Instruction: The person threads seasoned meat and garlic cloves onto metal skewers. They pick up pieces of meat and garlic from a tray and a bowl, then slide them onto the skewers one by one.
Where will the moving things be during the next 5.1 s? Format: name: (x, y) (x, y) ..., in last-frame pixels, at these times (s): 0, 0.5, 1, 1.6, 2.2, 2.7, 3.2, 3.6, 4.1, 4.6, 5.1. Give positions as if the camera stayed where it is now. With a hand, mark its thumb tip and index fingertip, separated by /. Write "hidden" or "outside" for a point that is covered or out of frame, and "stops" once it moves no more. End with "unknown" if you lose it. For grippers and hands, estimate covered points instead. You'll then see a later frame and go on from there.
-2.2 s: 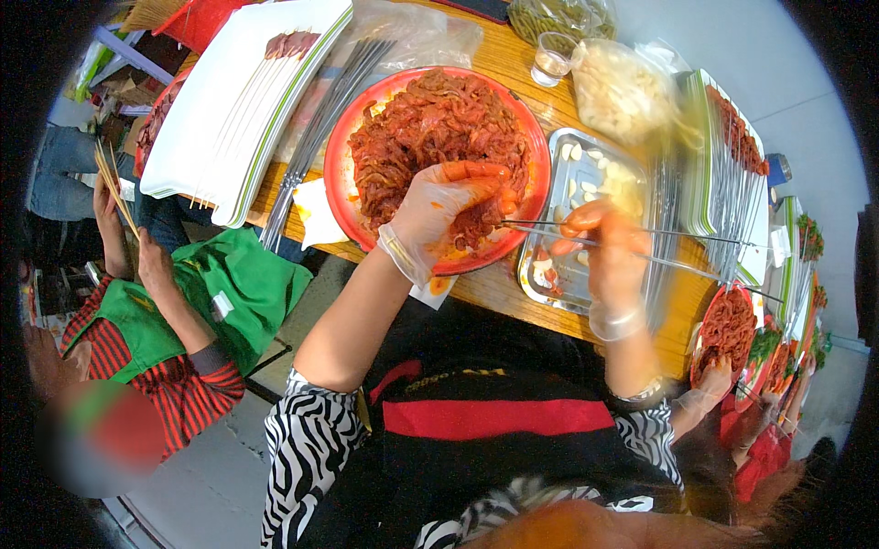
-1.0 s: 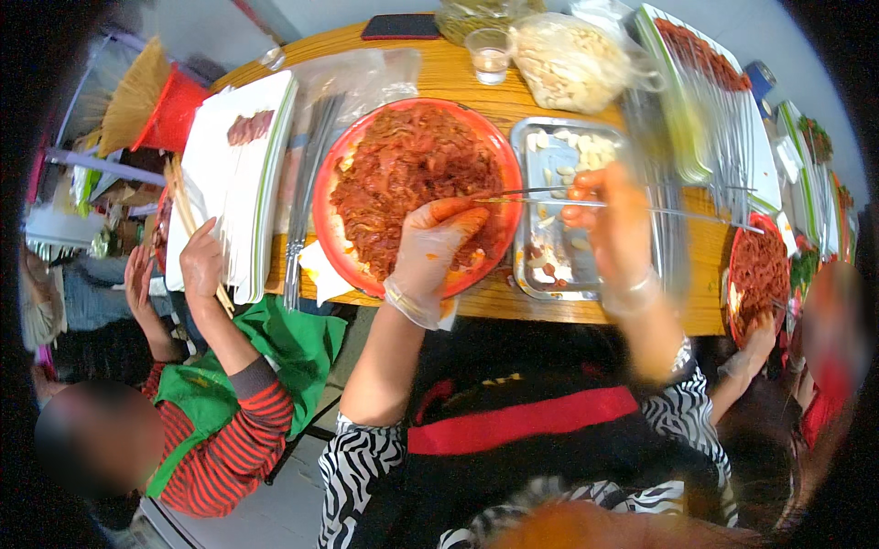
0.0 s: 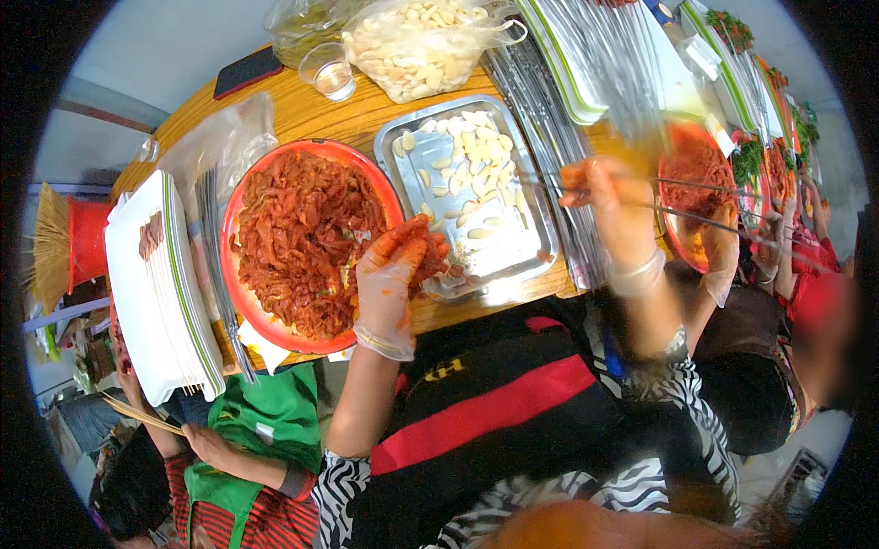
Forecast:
pair of metal skewers: (652, 194) (628, 150) (632, 151) (589, 264) (586, 212) (562, 196) (564, 191) (581, 188) (567, 184) (556, 167) (561, 193)
handful of seasoned meat strips: (429, 255) (431, 248) (435, 251) (445, 250) (449, 253) (450, 240) (446, 229) (439, 247) (429, 244) stops
peeled garlic clove: hidden (491, 151) (494, 148) (437, 233) hidden hidden hidden hidden hidden hidden hidden
left hand: (420, 241)/(422, 222) (423, 240)/(425, 216) (425, 239)/(430, 218) (446, 244)/(439, 207) (440, 246)/(444, 218) (457, 242)/(460, 213) (456, 240)/(447, 204) (434, 252)/(431, 217) (431, 245)/(425, 214) (436, 252)/(420, 209) (425, 250)/(423, 215)
right hand: (584, 168)/(566, 179) (543, 131)/(531, 142) (577, 121)/(556, 139) (539, 256)/(525, 256) (581, 192)/(544, 216) (564, 157)/(544, 183) (563, 159)/(542, 183) (552, 170)/(522, 198) (566, 151)/(534, 177) (530, 154)/(507, 180) (543, 166)/(510, 195)

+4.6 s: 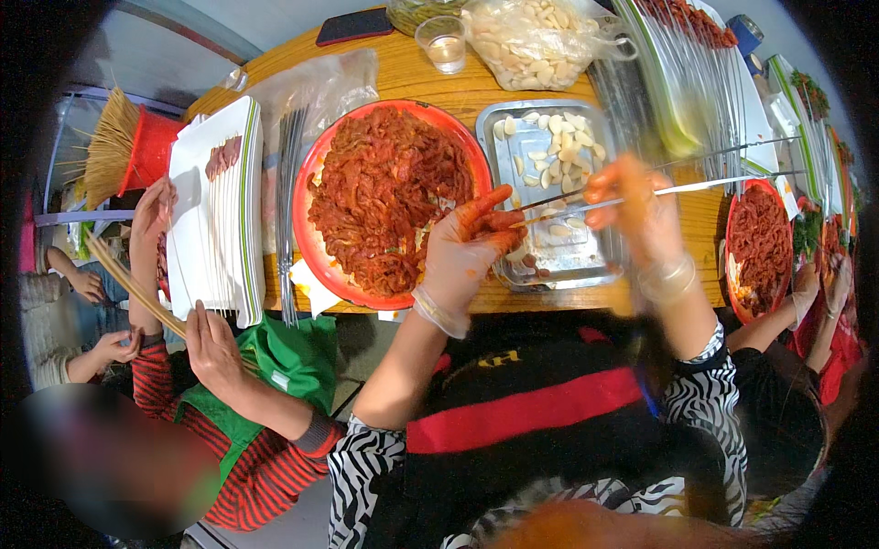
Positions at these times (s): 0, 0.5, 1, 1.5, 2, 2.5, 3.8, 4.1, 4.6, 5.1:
pair of metal skewers: (646, 181) (645, 206) (643, 237) (623, 306) (616, 306) (592, 306) (556, 274) (570, 277) (564, 260) (575, 226)
handful of seasoned meat strips: (505, 231) (510, 229) (499, 226) (473, 200) (474, 193) (471, 193) (452, 190) (452, 187) (483, 192) (396, 148)
left hand: (516, 237)/(508, 192) (506, 232)/(510, 199) (489, 212)/(501, 197) (454, 186)/(466, 169) (450, 179)/(465, 165) (452, 178)/(463, 165) (454, 165)/(459, 164) (437, 168)/(454, 159) (472, 164)/(487, 162) (382, 139)/(388, 127)
right hand: (627, 162)/(599, 182) (635, 177)/(598, 198) (640, 219)/(604, 233) (561, 275)/(557, 261) (557, 269)/(552, 255) (539, 271)/(532, 249) (520, 248)/(509, 228) (514, 247)/(503, 226) (527, 225)/(512, 203) (566, 276)/(542, 213)

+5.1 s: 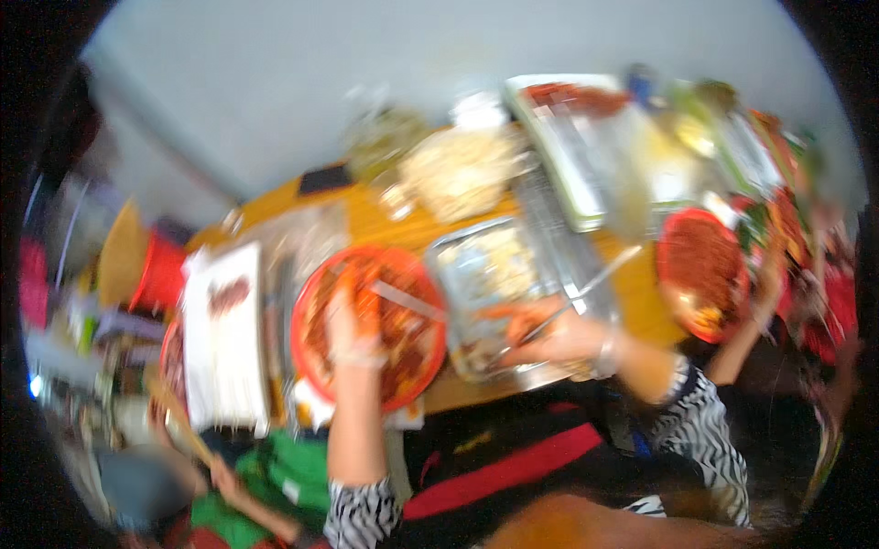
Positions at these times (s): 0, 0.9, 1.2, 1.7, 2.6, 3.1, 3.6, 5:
pair of metal skewers: (508, 323) (647, 149) (631, 154) (609, 168) hidden hidden hidden hidden
pair of metal skewers: hidden hidden hidden hidden hidden (612, 286) (610, 296) (562, 314)
handful of seasoned meat strips: (368, 285) (637, 92) (626, 100) (619, 109) hidden hidden hidden hidden
left hand: (357, 279)/(361, 269) (393, 252)/(406, 237) (388, 281)/(399, 267) (382, 308)/(396, 288) (352, 326)/(368, 307) (321, 340)/(332, 319) (349, 351)/(344, 344) (323, 361)/(330, 352)
right hand: (506, 361)/(480, 319) (657, 157)/(650, 147) (650, 166)/(647, 162) (614, 216)/(621, 219) (593, 278)/(607, 274) (599, 279)/(606, 274) (594, 292)/(603, 294) (531, 318)/(533, 331)

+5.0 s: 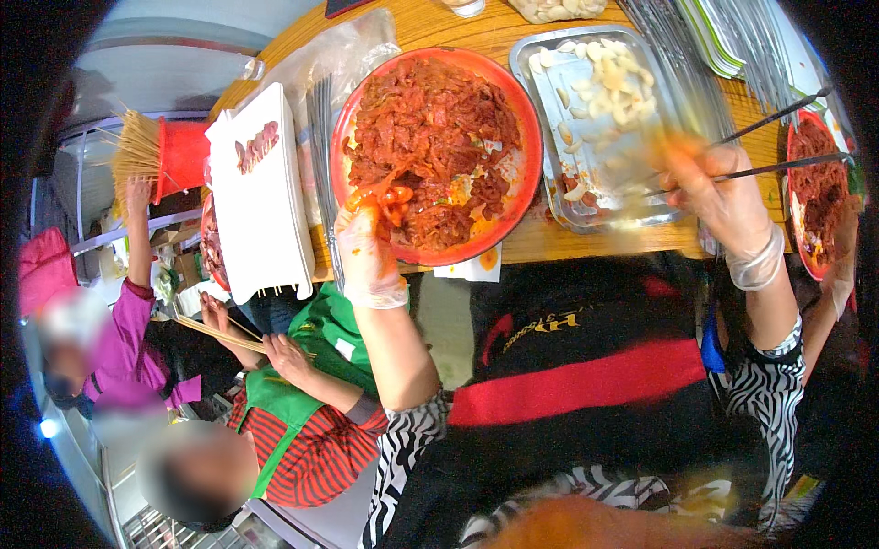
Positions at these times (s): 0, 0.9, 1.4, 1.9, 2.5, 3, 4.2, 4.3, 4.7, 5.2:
pair of metal skewers: (707, 165) (558, 63) (558, 73) (563, 68) (563, 71) (563, 74) (657, 82) (722, 94) (770, 149) (731, 137)
handful of seasoned meat strips: (389, 200) (381, 166) (404, 161) (408, 154) (408, 156) (408, 158) (439, 180) (457, 181) (495, 190) (507, 184)
left hand: (373, 200)/(382, 187) (367, 157)/(377, 140) (423, 154)/(391, 109) (428, 151)/(393, 108) (428, 160)/(391, 122) (411, 169)/(410, 147) (415, 168)/(420, 147) (425, 167)/(427, 144) (467, 166)/(476, 148) (484, 170)/(489, 151)
right hand: (668, 157)/(664, 176) (468, 53)/(452, 97) (528, 29)/(504, 71) (544, 36)/(518, 67) (539, 18)/(516, 35) (532, 33)/(498, 69) (629, 43)/(591, 83) (675, 58)/(645, 91) (683, 142)/(673, 158) (655, 104)/(635, 116)

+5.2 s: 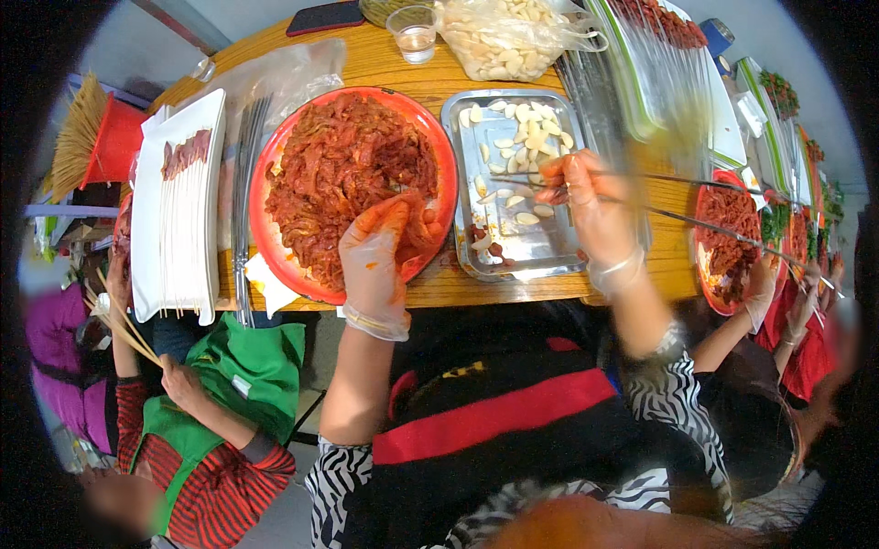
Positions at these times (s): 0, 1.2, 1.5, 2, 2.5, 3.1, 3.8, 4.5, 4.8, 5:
pair of metal skewers: (639, 191) (635, 242) (638, 287) (628, 214) (635, 207) (626, 190) (620, 195) (626, 212) (614, 190) (621, 186)
handful of seasoned meat strips: (416, 231) (470, 239) (481, 242) (481, 244) (484, 243) (474, 240) (472, 240) (481, 241) stops
left hand: (396, 215)/(403, 198) (472, 240)/(469, 204) (487, 234)/(485, 203) (476, 233)/(482, 209) (482, 241)/(485, 207) (481, 238)/(474, 196) (467, 231)/(471, 209) (472, 227)/(475, 199) (487, 240)/(478, 198) (490, 246)/(478, 198)
right hand: (569, 162)/(548, 173) (628, 216)/(584, 231) (598, 251)/(573, 251) (641, 187)/(597, 204) (616, 181)/(582, 201) (619, 162)/(582, 185) (611, 166)/(574, 189) (629, 180)/(583, 199) (613, 157)/(575, 180) (607, 158)/(570, 188)

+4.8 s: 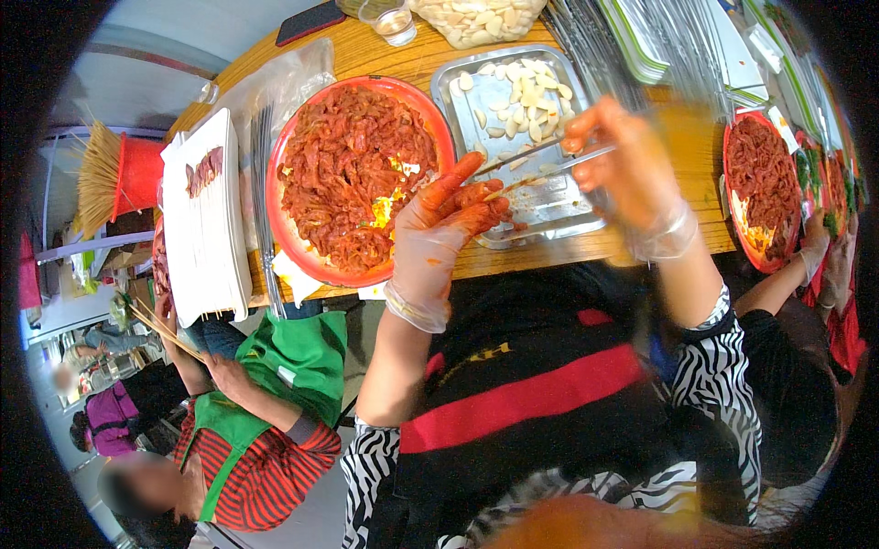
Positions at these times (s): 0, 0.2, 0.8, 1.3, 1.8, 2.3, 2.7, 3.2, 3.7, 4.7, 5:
pair of metal skewers: (618, 135) (625, 129) (630, 159) (633, 169) (625, 170) (620, 268) (616, 281) (605, 295) (600, 296) (557, 302) (549, 299)
handful of seasoned meat strips: (481, 203) (483, 204) (489, 204) (472, 203) (481, 208) (437, 177) (438, 175) (440, 171) (443, 170) (424, 187) (446, 186)
left hand: (488, 204)/(476, 162) (493, 210)/(477, 162) (478, 196)/(484, 167) (456, 190)/(467, 170) (460, 189)/(477, 174) (412, 165)/(430, 147) (416, 164)/(434, 144) (417, 166)/(435, 144) (420, 167)/(433, 146) (409, 171)/(409, 153) (424, 171)/(424, 152)
right hand: (609, 98)/(575, 130) (600, 99)/(569, 139) (624, 123)/(583, 154) (642, 141)/(597, 163) (636, 147)/(587, 168) (563, 255)/(548, 235) (552, 264)/(540, 244) (544, 267)/(533, 239) (534, 263)/(526, 237) (487, 253)/(478, 231) (483, 245)/(470, 219)

